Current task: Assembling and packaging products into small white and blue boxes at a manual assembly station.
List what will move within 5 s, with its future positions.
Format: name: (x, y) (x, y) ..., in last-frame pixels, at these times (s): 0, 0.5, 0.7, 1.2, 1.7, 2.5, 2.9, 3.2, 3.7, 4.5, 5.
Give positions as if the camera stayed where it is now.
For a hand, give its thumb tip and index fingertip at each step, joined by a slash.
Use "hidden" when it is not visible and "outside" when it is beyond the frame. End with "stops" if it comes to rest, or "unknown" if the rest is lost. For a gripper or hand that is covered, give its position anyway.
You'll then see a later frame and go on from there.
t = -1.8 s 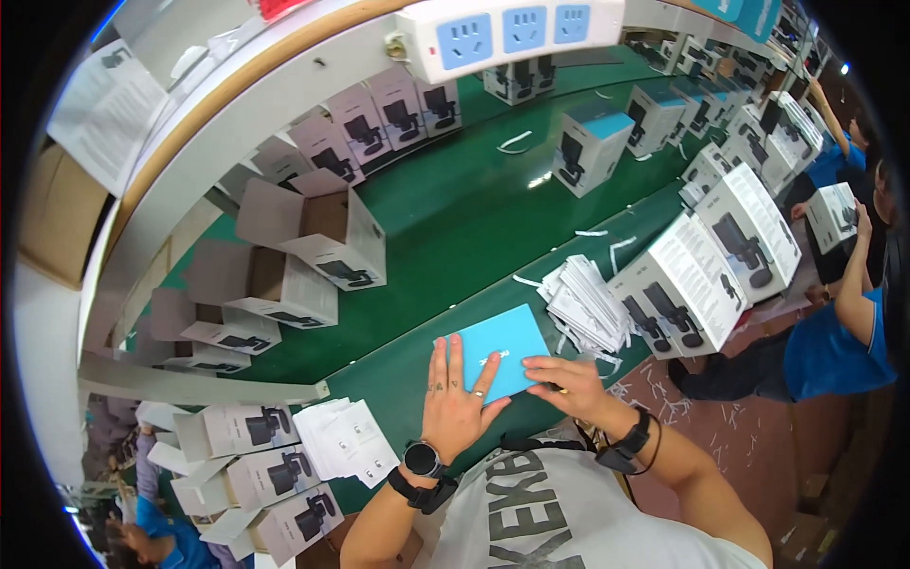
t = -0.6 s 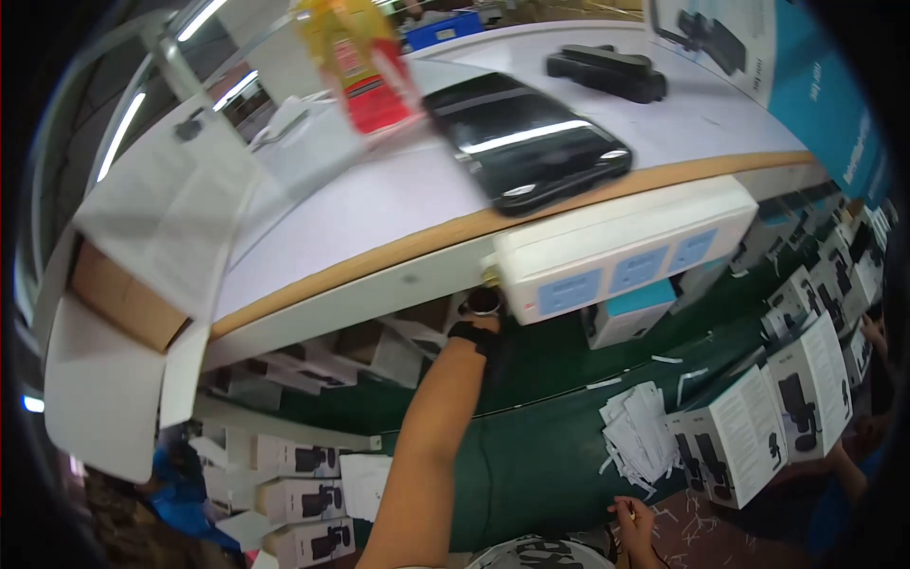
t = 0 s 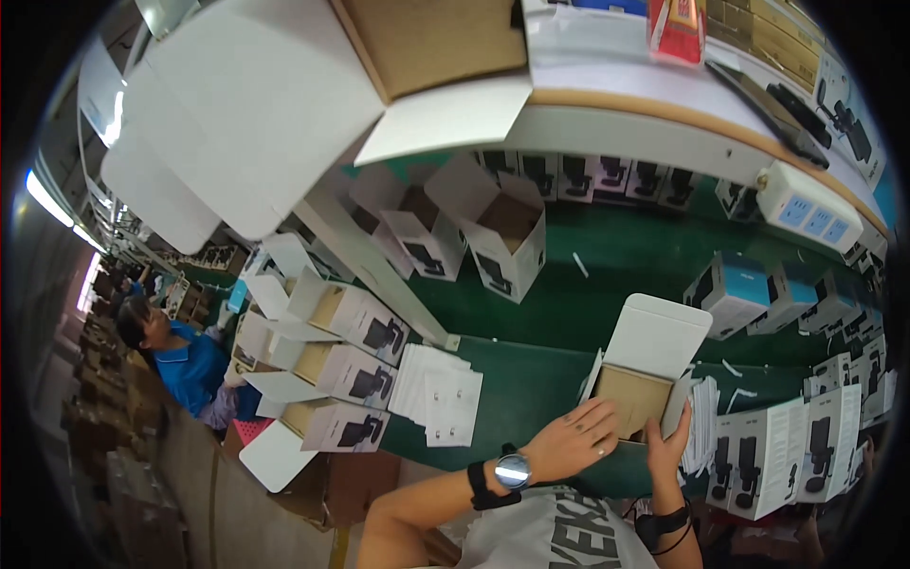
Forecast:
white and blue product box: (634, 395) (614, 414) (619, 420) (622, 392) (626, 392) (631, 391) (628, 386) (630, 386) (630, 387) (621, 390) (611, 386)
yellow utility knife: hidden hidden hidden (661, 435) (655, 441) (661, 447) (660, 420) (682, 388) (684, 388) (672, 417) (617, 371)
white instruction leaflet: (452, 407) (451, 399) (458, 376) (560, 363) (592, 345) (588, 390) hidden hidden hidden hidden hidden
left hand: (603, 437)/(601, 431) (461, 403)/(441, 399) (469, 392)/(460, 389) (545, 379)/(510, 330) (580, 366)/(588, 324) (578, 401)/(582, 369) (619, 437)/(637, 393) (622, 439)/(640, 395) (622, 440)/(638, 397) (617, 441)/(628, 409) (600, 445)/(615, 421)
right hand: (658, 415)/(676, 395) (640, 443)/(650, 427) (641, 447)/(653, 431) (640, 429)/(667, 405) (633, 435)/(655, 415) (642, 442)/(661, 418) (648, 413)/(658, 404) (675, 385)/(681, 382) (675, 387)/(680, 383) (663, 417)/(668, 406) (597, 370)/(601, 363)

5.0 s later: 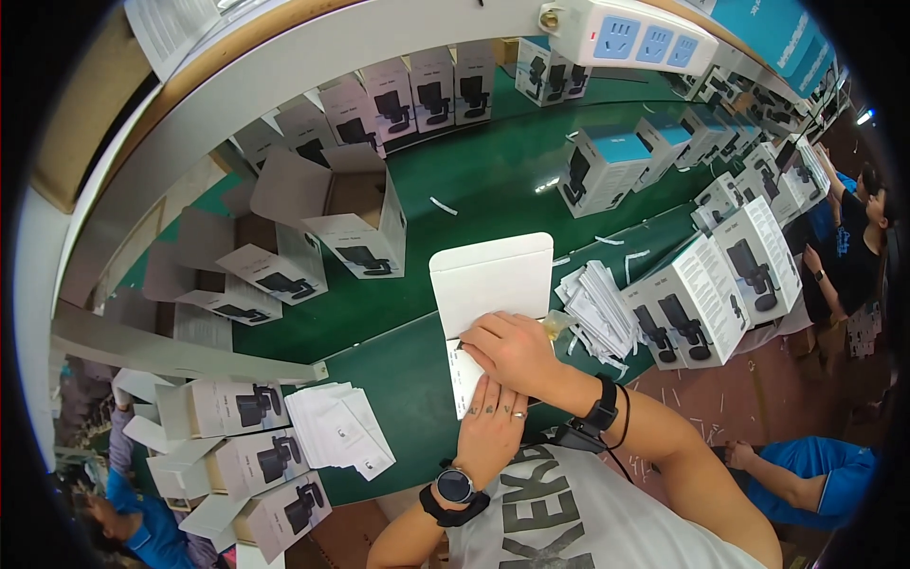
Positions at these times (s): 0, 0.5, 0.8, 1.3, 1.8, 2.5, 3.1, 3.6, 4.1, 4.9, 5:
white and blue product box: (495, 358) (507, 354) (513, 359) (529, 348) (532, 353) (534, 346) (534, 339) (539, 338) (609, 258) (614, 162) (614, 162)
white and blue product box: (355, 220) (355, 220) (355, 220) (355, 220) (355, 220) (355, 220) (355, 220) (355, 220) (355, 220) (425, 210) (444, 232)
yellow utility knife: (491, 341) (486, 348) (560, 381) (584, 362) (588, 318) (573, 389) (578, 383) (571, 387) (623, 341) (578, 337) (582, 335)
left hand: (523, 415)/(523, 385) (529, 417)/(526, 387) (528, 413)/(531, 380) (524, 407)/(531, 364) (529, 411)/(525, 363) (479, 411)/(468, 389) (529, 404)/(523, 359) (507, 402)/(511, 351) (544, 321)/(538, 263) (443, 257)/(438, 256) (452, 279)/(448, 278)
right hand: (468, 353)/(467, 344) (469, 362)/(466, 349) (556, 380)/(551, 369) (584, 364)/(582, 344) (578, 289)/(561, 273) (549, 388)/(551, 363) (553, 390)/(550, 375) (553, 385)/(553, 369) (610, 326)/(606, 318) (566, 347)/(564, 332) (563, 336)/(563, 315)

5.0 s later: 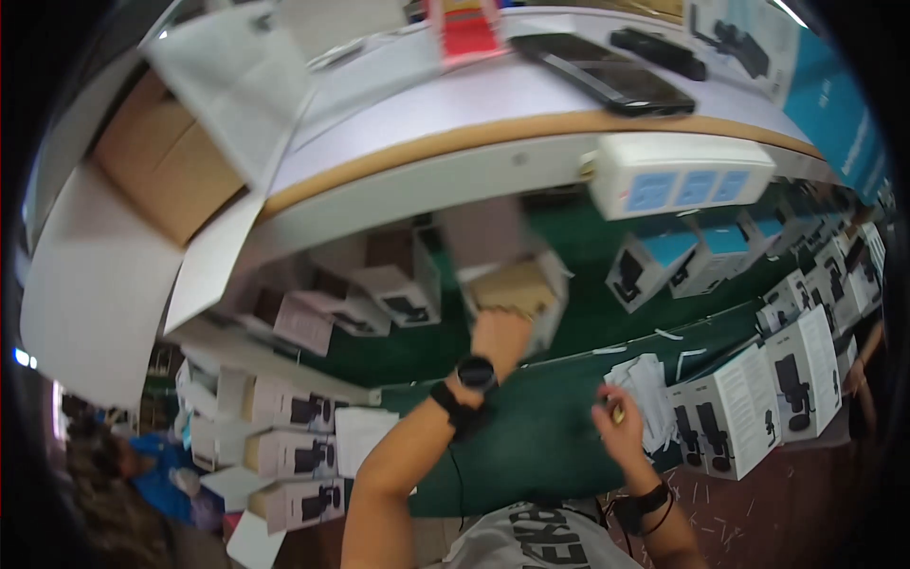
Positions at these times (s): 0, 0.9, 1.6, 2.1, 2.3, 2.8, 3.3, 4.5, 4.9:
white and blue product box: (512, 296) (531, 434) (538, 423) (539, 417) (540, 414) (537, 417) (537, 418) stops
yellow utility knife: (616, 413) hidden (622, 451) (602, 395) (597, 408) (590, 418) (599, 411) hidden (521, 403)
white instruction leaflet: hidden (377, 435) (488, 423) hidden hidden hidden hidden hidden hidden
left hand: (514, 333)/(512, 331) (368, 437)/(360, 430) (500, 452)/(476, 409) (557, 459)/(562, 420) (557, 461)/(563, 421) (556, 463)/(562, 422) (554, 463)/(560, 424) (548, 465)/(551, 435) (532, 473)/(546, 445)
right hand: (598, 409)/(604, 390) (568, 452)/(585, 417) (592, 445)/(606, 420) (591, 395)/(598, 391) (588, 407)/(594, 402) (584, 411)/(591, 406) (574, 422)/(584, 414) (588, 440)/(588, 414) (509, 402)/(512, 397)

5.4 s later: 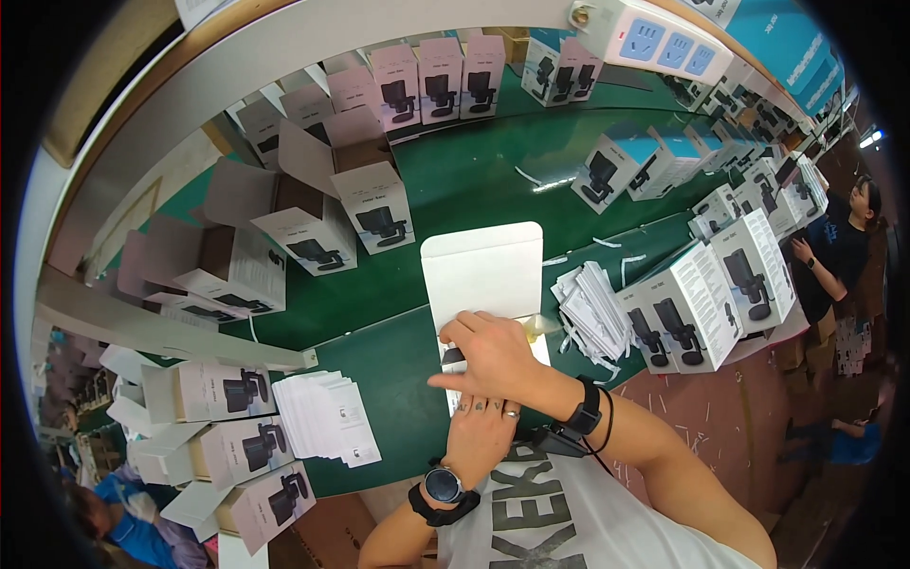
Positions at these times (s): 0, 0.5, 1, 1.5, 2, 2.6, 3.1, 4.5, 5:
white and blue product box: (491, 358) (488, 353) (485, 357) (484, 347) (480, 351) (499, 339) (569, 210) (589, 166) (589, 166)
yellow utility knife: (469, 350) (521, 354) (576, 357) (556, 387) (557, 388) (557, 389) (575, 397) (590, 386) (589, 393)
white instruction leaflet: hidden hidden hidden hidden hidden hidden hidden (309, 435) (328, 426)
left hand: (513, 420)/(511, 393) (494, 400)/(512, 367) (493, 422)/(496, 377) (455, 407)/(447, 377) (504, 401)/(502, 358) (496, 388)/(508, 335) (555, 220)/(548, 174) (356, 415)/(343, 400) (316, 437)/(307, 444)
right hand: (444, 364)/(450, 343) (589, 334)/(586, 306) (550, 363)/(536, 329) (528, 397)/(529, 361) (523, 403)/(518, 382) (534, 383)/(530, 371) (571, 375)/(566, 369) (563, 379)/(568, 372) (569, 386)/(564, 387)

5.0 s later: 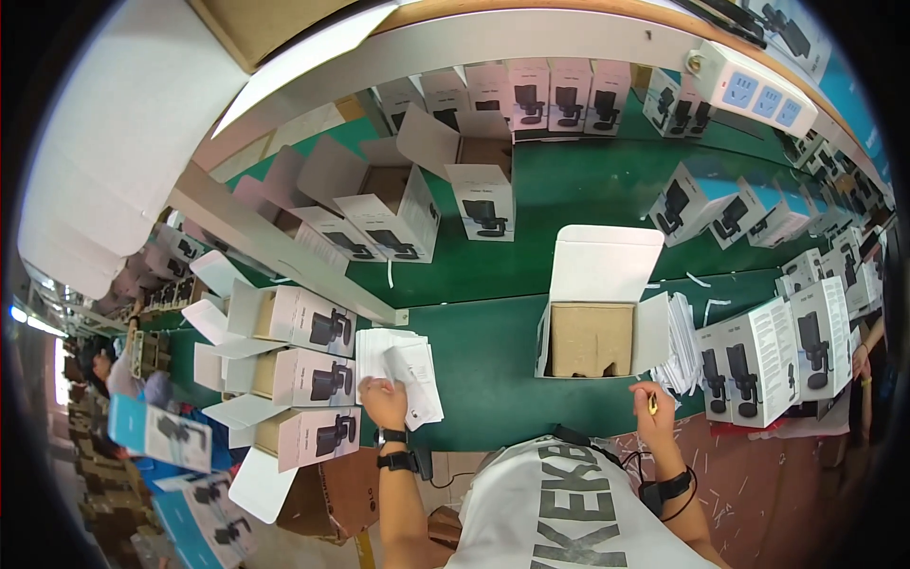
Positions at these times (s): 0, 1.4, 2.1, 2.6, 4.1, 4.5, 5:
yellow utility knife: (653, 404) (641, 338) (650, 311) (653, 310) (580, 304) (565, 318) (704, 339)
left hand: (391, 382)/(380, 385) (613, 379)/(610, 318) (605, 379)/(612, 326) unknown
right hand: (638, 391)/(633, 392) (621, 335)/(634, 316) (647, 314)/(650, 308) (644, 313)/(647, 304) (580, 306)/(582, 299) (555, 323)/(558, 312) (699, 344)/(702, 321)

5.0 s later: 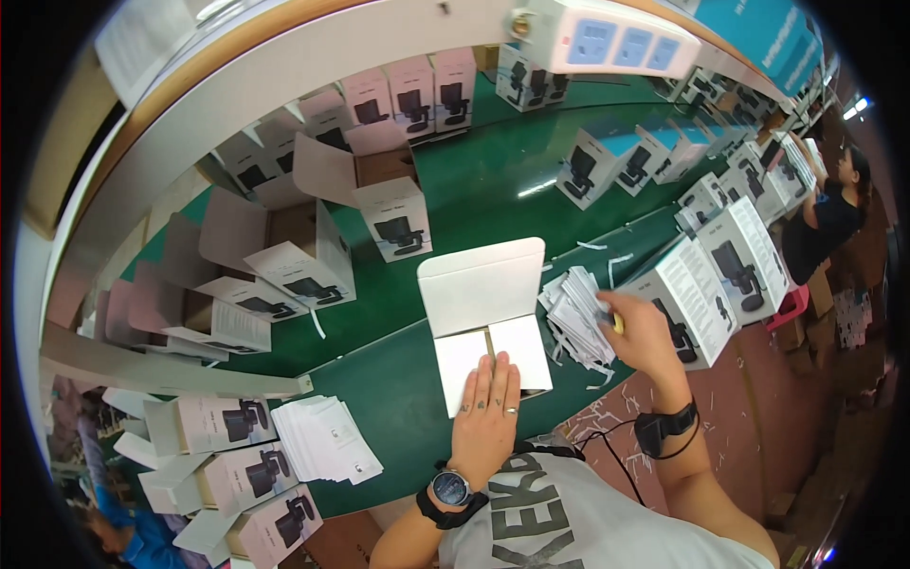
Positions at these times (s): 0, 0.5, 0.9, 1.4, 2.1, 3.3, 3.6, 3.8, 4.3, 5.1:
white and blue product box: (492, 363) (497, 364) (487, 358) (490, 360) (493, 356) (565, 165) stops
white and blue product box: (392, 206) (392, 206) (392, 206) (392, 206) (392, 206) (454, 197) (457, 246) (480, 367) (481, 422) (474, 404)
yellow utility knife: (614, 320) (586, 365) (566, 385) (552, 387) (548, 383) (578, 399) (565, 349) (545, 359) (551, 386) (560, 423)
white instruction leaflet: hidden hidden hidden hidden hidden hidden hidden (311, 458) (328, 445) (421, 413)
left hand: (513, 413)/(514, 365) (486, 420)/(471, 384) (463, 412)/(443, 390) (483, 410)/(471, 377) (498, 401)/(496, 347) (479, 181)/(471, 154) (404, 310)/(433, 294) (405, 416)/(413, 395) (350, 454)/(335, 464) (430, 434)/(372, 409)
right hand: (609, 327)/(606, 303) (556, 388)/(546, 348) (538, 385)/(538, 355) (539, 387)/(538, 363) (536, 384)/(532, 364) (570, 398)/(561, 390) (539, 361)/(545, 331) (525, 365)/(533, 334) (535, 423)/(540, 385) (547, 433)/(549, 417)

